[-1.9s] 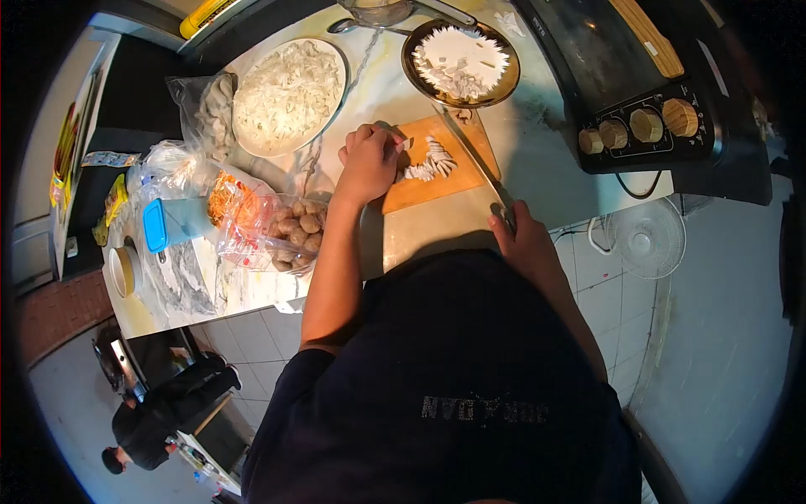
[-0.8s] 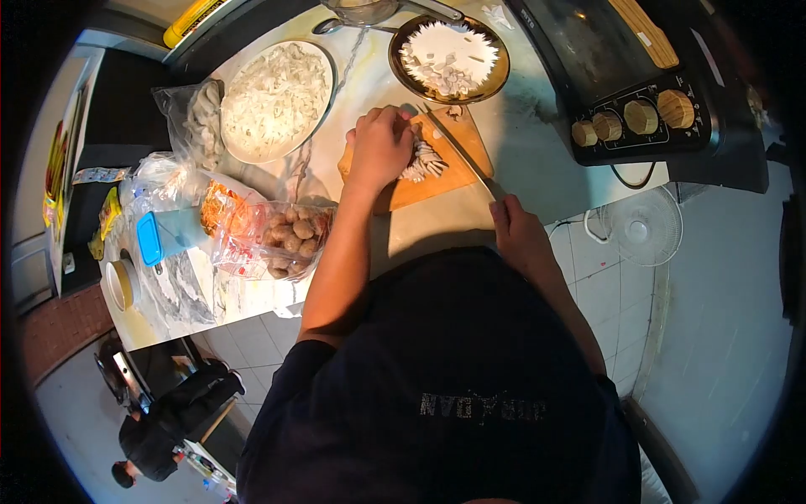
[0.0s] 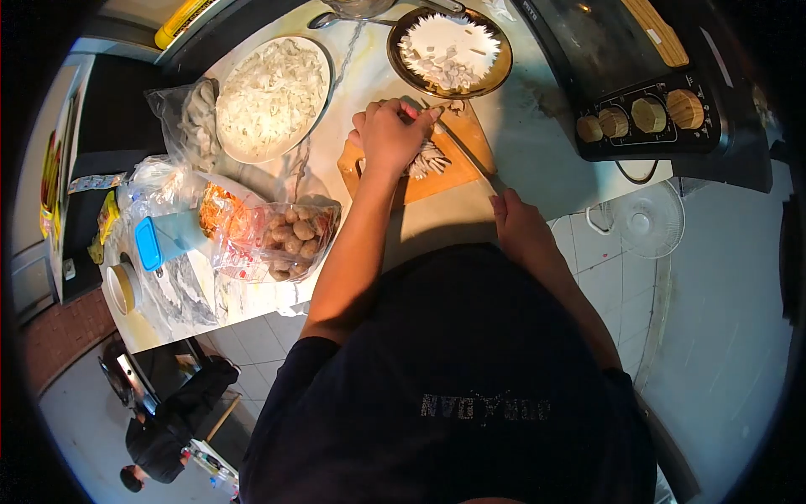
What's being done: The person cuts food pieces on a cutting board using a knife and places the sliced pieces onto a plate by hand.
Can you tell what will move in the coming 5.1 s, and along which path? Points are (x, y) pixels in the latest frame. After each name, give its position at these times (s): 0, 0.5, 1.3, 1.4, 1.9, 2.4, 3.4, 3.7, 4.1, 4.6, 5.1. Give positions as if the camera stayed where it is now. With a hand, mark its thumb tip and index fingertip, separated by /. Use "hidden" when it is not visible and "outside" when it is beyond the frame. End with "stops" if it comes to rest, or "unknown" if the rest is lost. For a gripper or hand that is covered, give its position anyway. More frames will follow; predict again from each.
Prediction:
long kitchen knife: (469, 152) (470, 157) (473, 150) (468, 154) (461, 160) (479, 148) (481, 150) (480, 149) (502, 154) (478, 157) (475, 159)
pale meatball slice: hidden hidden hidden hidden (404, 153) hidden hidden hidden (428, 95) hidden hidden
left hand: (437, 114)/(413, 118) (416, 116)/(399, 112) (414, 153)/(407, 143) (413, 151)/(408, 144) (400, 151)/(393, 147) (438, 133)/(434, 126) (420, 153)/(429, 142) (422, 150)/(425, 142) (426, 103)/(423, 91) (416, 115)/(412, 103) (440, 118)/(414, 121)
right hand: (495, 194)/(505, 205) (499, 201)/(503, 208) (505, 194)/(513, 204) (501, 195)/(510, 205) (496, 200)/(504, 206) (509, 196)/(513, 206) (511, 198)/(514, 211) (509, 197)/(514, 209) (524, 201)/(527, 215) (511, 203)/(511, 211) (502, 199)/(506, 207)

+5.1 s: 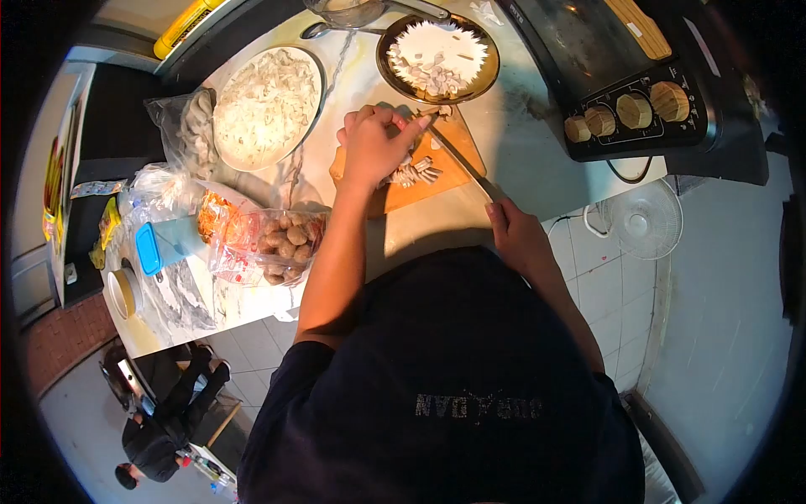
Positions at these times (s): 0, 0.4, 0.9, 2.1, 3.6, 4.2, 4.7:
long kitchen knife: (463, 163) (462, 163) (461, 163) (467, 158) (480, 153) (460, 159) (461, 159)
left hand: (427, 124)/(402, 127) (435, 126)/(403, 130) (428, 122)/(402, 126) (419, 154)/(420, 138) (405, 147)/(400, 139) (410, 135)/(405, 129) (426, 119)/(406, 128)

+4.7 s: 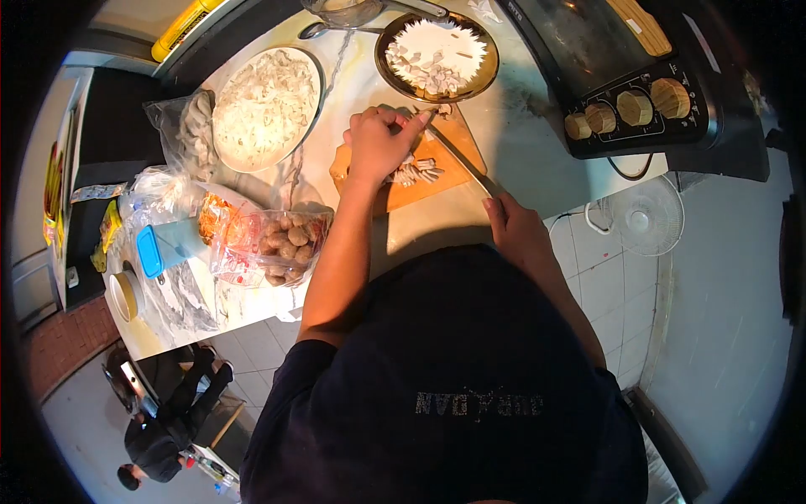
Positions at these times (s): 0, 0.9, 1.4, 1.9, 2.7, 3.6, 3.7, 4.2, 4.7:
long kitchen knife: (461, 157) (460, 160) (457, 157) (457, 157) (483, 152) (488, 154) (485, 154) (480, 155) (478, 155)
left hand: (426, 118)/(405, 127) (427, 121)/(400, 129) (405, 113)/(386, 126) (416, 139)/(402, 134) (435, 144)/(427, 131) (406, 136)/(400, 122) (397, 155)/(399, 141) (399, 165)/(404, 152) (397, 159)/(395, 153)
right hand: (489, 198)/(497, 204) (485, 196)/(496, 206) (487, 198)/(497, 208) (488, 201)/(499, 210) (506, 196)/(515, 211) (509, 198)/(516, 213) (506, 197)/(513, 211) stops

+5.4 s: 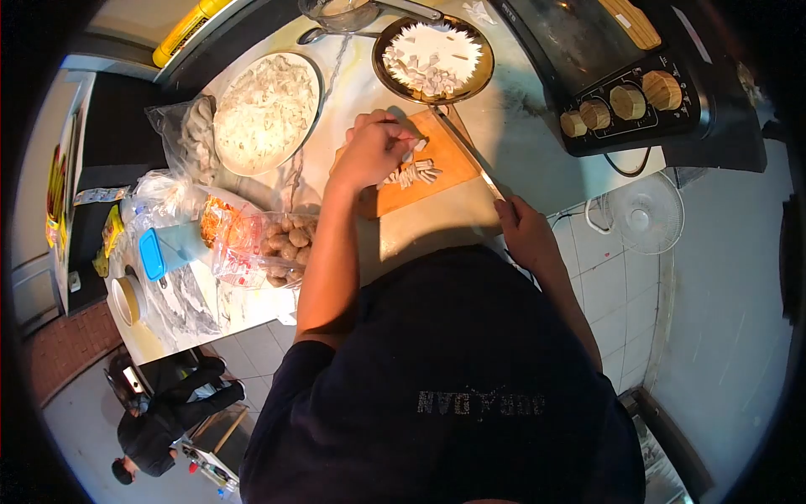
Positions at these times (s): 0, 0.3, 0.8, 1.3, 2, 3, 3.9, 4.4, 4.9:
long kitchen knife: (470, 155) (462, 160) (455, 159) (455, 162) (451, 159) (478, 151) (489, 149) (476, 145) (476, 153)
pale meatball slice: hidden hidden (406, 155) (406, 155) (406, 155) (406, 155) (406, 155) (406, 155) (423, 137)
left hand: (409, 144)/(410, 140) (407, 131)/(406, 122) (413, 122)/(395, 125) (420, 123)/(398, 132) (403, 120)/(385, 129) (423, 141)/(425, 127) (415, 71)/(397, 55) (401, 161)/(410, 149) (429, 143)/(413, 130)
right hand: (498, 200)/(505, 211) (492, 202)/(499, 212) (483, 200)/(490, 203) (478, 201)/(491, 208) (480, 202)/(490, 210) (501, 194)/(512, 204) (513, 190)/(519, 203) (500, 185)/(509, 196) (500, 195)/(508, 204)

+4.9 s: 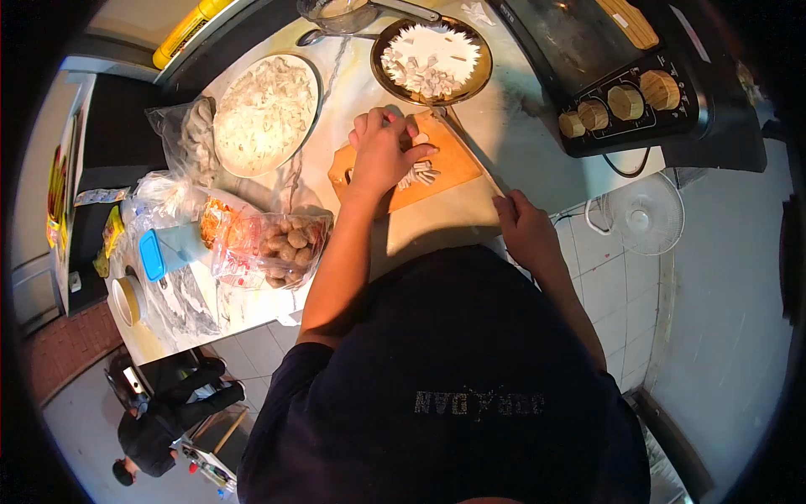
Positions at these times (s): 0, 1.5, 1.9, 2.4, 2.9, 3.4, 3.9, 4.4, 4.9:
long kitchen knife: (474, 154) (454, 163) (454, 161) (458, 159) (484, 154) (488, 153) (490, 156) (479, 158) (479, 157)
pale meatball slice: (421, 139) (421, 140) (415, 134) (423, 140) (422, 139) (420, 114) hidden hidden hidden
left hand: (427, 145)/(411, 132) (422, 129)/(395, 136) (416, 135)/(394, 132) (421, 147)/(414, 137) (424, 145)/(419, 132) (422, 121)/(411, 115) (405, 123)/(397, 109) (415, 158)/(409, 152) (412, 158)/(408, 148)
right hand: (498, 196)/(506, 205) (476, 200)/(493, 204) (482, 201)/(497, 207) (486, 204)/(501, 210) (509, 198)/(520, 212) (511, 196)/(522, 212) (512, 198)/(522, 213) (500, 199)/(509, 206) (501, 200)/(510, 208)

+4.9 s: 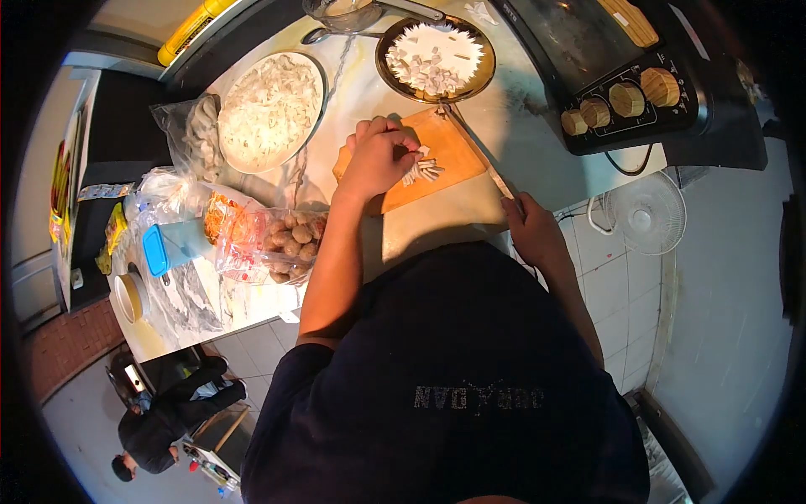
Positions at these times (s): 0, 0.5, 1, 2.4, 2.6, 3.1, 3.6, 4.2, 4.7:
long kitchen knife: (482, 154) (456, 159) (456, 158) (473, 149) (478, 147) (477, 149) stops
pale meatball slice: (423, 151) (421, 143) (421, 139) (426, 136) (427, 137) (422, 143) (421, 107) hidden hidden
left hand: (416, 154)/(412, 145) (419, 142)/(408, 136) (416, 124)/(396, 129) (421, 139)/(421, 123) (419, 144)/(425, 129) (422, 144)/(417, 137) (413, 110)/(410, 103) (424, 162)/(420, 152) (417, 154)/(413, 148)
right hand: (505, 196)/(513, 204) (481, 197)/(493, 200) (478, 197)/(493, 200) (497, 190)/(506, 197) (501, 189)/(511, 198) (501, 191)/(510, 202) (509, 190)/(517, 202) (505, 191)/(514, 200) (502, 194)/(512, 204)

